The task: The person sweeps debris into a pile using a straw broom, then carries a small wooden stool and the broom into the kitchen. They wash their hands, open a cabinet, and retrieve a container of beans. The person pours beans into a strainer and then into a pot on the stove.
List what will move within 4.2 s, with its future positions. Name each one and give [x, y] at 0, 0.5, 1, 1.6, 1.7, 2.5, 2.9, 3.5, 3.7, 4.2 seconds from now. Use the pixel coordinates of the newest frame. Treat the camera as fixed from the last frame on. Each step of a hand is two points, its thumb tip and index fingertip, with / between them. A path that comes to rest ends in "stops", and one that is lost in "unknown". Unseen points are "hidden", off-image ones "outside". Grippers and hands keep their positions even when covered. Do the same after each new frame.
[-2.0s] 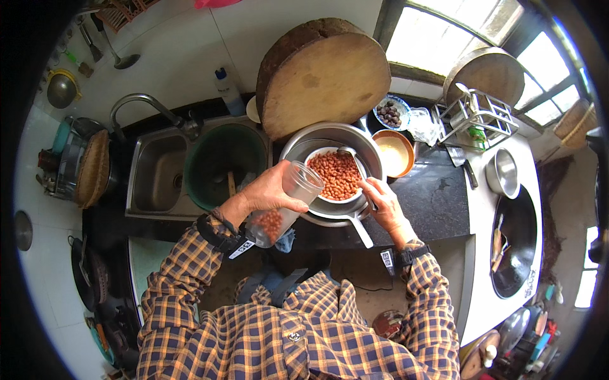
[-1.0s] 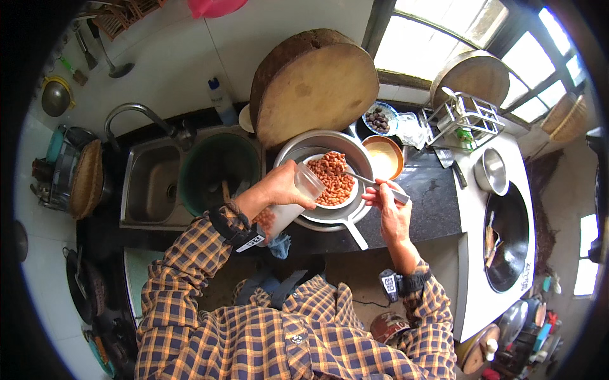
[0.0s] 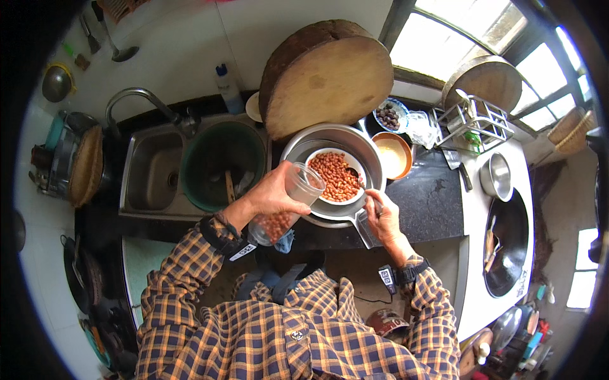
clear plastic jar: [287, 203] [290, 199] [300, 195] [288, 196] [281, 193] [290, 184] [300, 185] [292, 183] [283, 186] [283, 186]
metal spoon: [364, 187] [369, 188] [349, 209] [359, 177] [356, 173] [368, 186] [380, 175] [382, 181] [363, 171] [362, 185]
left hand: [306, 210]/[298, 169] [310, 208]/[301, 166] [322, 203]/[314, 160] [294, 229]/[294, 161] [290, 231]/[286, 159] [303, 206]/[296, 154] [319, 196]/[308, 154] [304, 204]/[297, 150] [294, 209]/[284, 154] [294, 218]/[281, 157]
right hand: [369, 198]/[367, 191] [384, 188]/[377, 185] [358, 228]/[356, 212] [364, 194]/[361, 181] [361, 193]/[355, 180] [381, 185]/[373, 183] [401, 184]/[391, 176] [384, 199]/[383, 188] [368, 196]/[362, 183] [367, 202]/[360, 186]

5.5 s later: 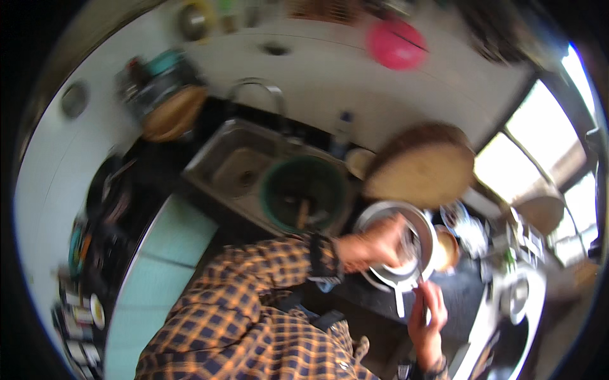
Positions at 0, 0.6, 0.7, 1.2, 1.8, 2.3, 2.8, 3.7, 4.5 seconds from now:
clear plastic jar: [395, 249] [379, 234] [371, 233] [359, 240] [366, 246] [377, 250] [365, 241] [361, 244] [376, 248]
metal spoon: [421, 275] [438, 260] [431, 265] [414, 265] [425, 267] [415, 274] [427, 255] [412, 264] [413, 271]
left hand: [404, 265]/[403, 229] [386, 254]/[386, 210] [375, 254]/[376, 210] [363, 261]/[365, 216] [374, 262]/[380, 225] [388, 262]/[394, 225] [367, 260]/[375, 218] [364, 263]/[371, 222] [386, 264]/[392, 223]
right hand: [426, 293]/[424, 282] [443, 267]/[440, 260] [433, 271]/[432, 262] [416, 275]/[417, 269] [438, 272]/[432, 268] [415, 299]/[422, 285] [424, 268]/[427, 258] [423, 267]/[418, 264] [410, 302]/[414, 288]

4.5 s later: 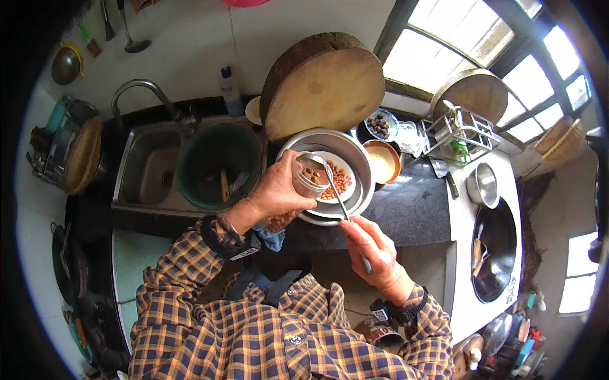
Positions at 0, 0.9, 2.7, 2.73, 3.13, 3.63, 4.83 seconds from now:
clear plastic jar: [296, 190] [277, 190] [274, 191] [273, 190] [283, 191] [294, 197] [277, 196]
metal spoon: [340, 200] [356, 191] [346, 178] [345, 177] [354, 186] [358, 192] [348, 185]
left hand: [313, 202]/[303, 157] [290, 210]/[272, 164] [286, 206]/[273, 159] [285, 206]/[272, 158] [293, 208]/[281, 164] [310, 206]/[300, 165] [290, 212]/[278, 170]
right hand: [353, 235]/[348, 219] [362, 192]/[359, 189] [351, 184]/[350, 177] [352, 184]/[350, 178] [368, 185]/[362, 183] [377, 212]/[372, 198] [361, 183]/[355, 183]

